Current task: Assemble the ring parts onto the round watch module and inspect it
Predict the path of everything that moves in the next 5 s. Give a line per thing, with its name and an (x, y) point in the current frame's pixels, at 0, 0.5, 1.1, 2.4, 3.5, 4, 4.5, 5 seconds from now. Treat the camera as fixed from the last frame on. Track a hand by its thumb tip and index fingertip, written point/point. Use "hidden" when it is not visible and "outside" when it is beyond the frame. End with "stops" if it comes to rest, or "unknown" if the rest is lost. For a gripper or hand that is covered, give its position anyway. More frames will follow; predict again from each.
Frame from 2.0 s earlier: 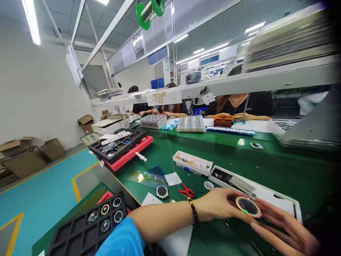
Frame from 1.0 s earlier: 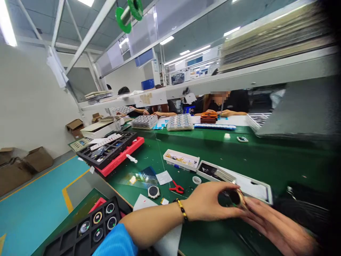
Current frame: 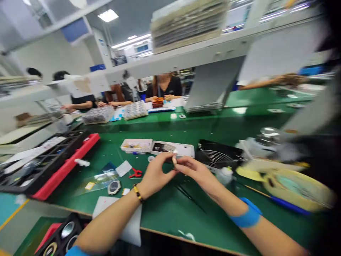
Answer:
round gold smartwatch module: (173, 161) (176, 162) (177, 162) (177, 165) (176, 166) (176, 162) (176, 162) (165, 154)
left hand: (179, 170)/(178, 157) (178, 169)/(179, 155) (178, 169)/(180, 156) (179, 170)/(181, 156) (178, 172)/(180, 159) (180, 166)/(177, 159) (181, 167)/(176, 163) (164, 153)/(159, 149)

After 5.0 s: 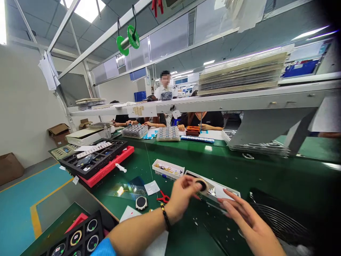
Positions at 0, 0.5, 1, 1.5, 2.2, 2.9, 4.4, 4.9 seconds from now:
round gold smartwatch module: (201, 186) (190, 175) (214, 208) (214, 206) (212, 209) (212, 206) (213, 201) (212, 201)
left hand: (202, 185)/(194, 179) (190, 174)/(185, 165) (217, 209)/(215, 196) (219, 209)/(214, 202) (219, 209)/(212, 203) (218, 209)/(212, 202) (213, 204)/(208, 199) (213, 201)/(205, 185)
right hand: (224, 202)/(220, 192) (222, 202)/(215, 194) (220, 202)/(213, 201) (221, 204)/(216, 205) (221, 206)/(215, 212) (221, 206)/(213, 209) (208, 211)/(210, 219) (225, 201)/(218, 211)

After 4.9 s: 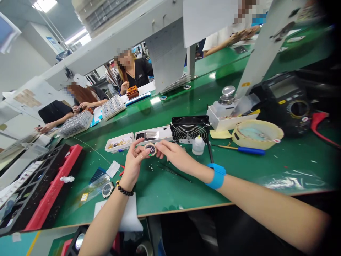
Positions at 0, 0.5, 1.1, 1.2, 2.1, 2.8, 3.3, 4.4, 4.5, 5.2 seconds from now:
round gold smartwatch module: (150, 149) (154, 149) (154, 152) (154, 153) (154, 157) (153, 157) (154, 153) (153, 153) (153, 153) (152, 160)
left hand: (150, 149)/(144, 140) (157, 155)/(153, 141) (150, 154)/(150, 153) (150, 154)/(150, 153) (153, 156)/(152, 155) (157, 159)/(149, 155) (156, 157)/(152, 150) (153, 158)/(150, 155) (153, 158)/(149, 155) (153, 160)/(150, 160)
right hand: (156, 144)/(157, 153) (155, 146)/(156, 152) (155, 153)/(155, 150) (155, 153)/(156, 151) (156, 157)/(157, 156) (156, 156)/(157, 157) (156, 154)/(160, 154) (155, 154)/(155, 153) (154, 156)/(156, 155) (154, 159)/(156, 160)

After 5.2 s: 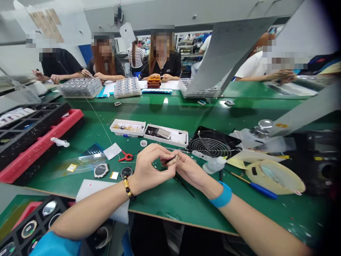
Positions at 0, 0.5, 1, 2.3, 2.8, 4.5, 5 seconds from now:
round gold smartwatch module: (170, 161) (170, 162) (172, 166) (172, 151) (178, 155) (170, 153) hidden
left hand: (173, 162)/(173, 161) (173, 162)/(171, 163) (173, 164)/(175, 165) (173, 154)/(173, 150) (171, 156)/(174, 153) (174, 159)/(168, 143) unknown
right hand: (175, 160)/(171, 161) (171, 163)/(167, 167) (168, 166)/(164, 168) (177, 155)/(175, 152) (180, 159)/(180, 154) (173, 149)/(169, 149) unknown

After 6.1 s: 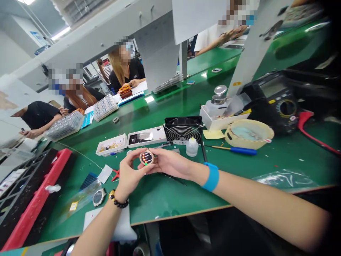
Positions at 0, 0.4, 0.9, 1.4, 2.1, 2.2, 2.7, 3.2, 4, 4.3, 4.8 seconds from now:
round gold smartwatch module: (147, 158) (147, 158) (148, 158) (147, 158) (147, 160) (147, 159) (146, 159) (142, 156) (142, 156) (142, 155) (138, 151)
left hand: (153, 164)/(145, 150) (154, 165)/(146, 151) (155, 165)/(147, 150) (154, 166)/(146, 150) (154, 166)/(148, 151) (154, 166)/(147, 151) (154, 166)/(147, 151) (150, 161)/(142, 147) (150, 162)/(141, 147) (151, 162)/(141, 147) (132, 146)/(142, 151)
right hand: (148, 149)/(140, 159) (148, 150)/(141, 160) (149, 150)/(142, 160) (148, 148)/(141, 160) (146, 150)/(141, 162) (146, 150)/(141, 162) (146, 150)/(141, 161) (146, 154)/(136, 154) (145, 153)/(137, 153) (145, 155)/(137, 153) (148, 151)/(142, 145)

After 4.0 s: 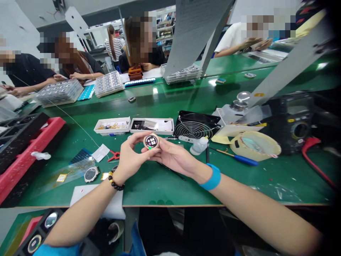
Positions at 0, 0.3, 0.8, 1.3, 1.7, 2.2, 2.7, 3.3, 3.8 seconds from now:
round gold smartwatch module: (151, 142) (152, 141) (147, 135) (151, 140) (145, 133) (105, 117) (86, 115) (84, 117) (96, 119)
left hand: (160, 149)/(151, 133) (160, 150)/(151, 133) (142, 129)/(151, 136) (147, 131)/(155, 145) (145, 134)/(147, 130) (107, 118)/(105, 119) (88, 115)/(84, 117) (85, 116)/(82, 117) (99, 116)/(96, 117)
right hand: (158, 139)/(146, 138) (158, 141)/(147, 138) (159, 138)/(152, 131) (157, 139)/(153, 140) (161, 138)/(154, 128) (159, 138)/(153, 138) (130, 132)/(132, 135) (112, 126)/(116, 124) (120, 124)/(120, 123)

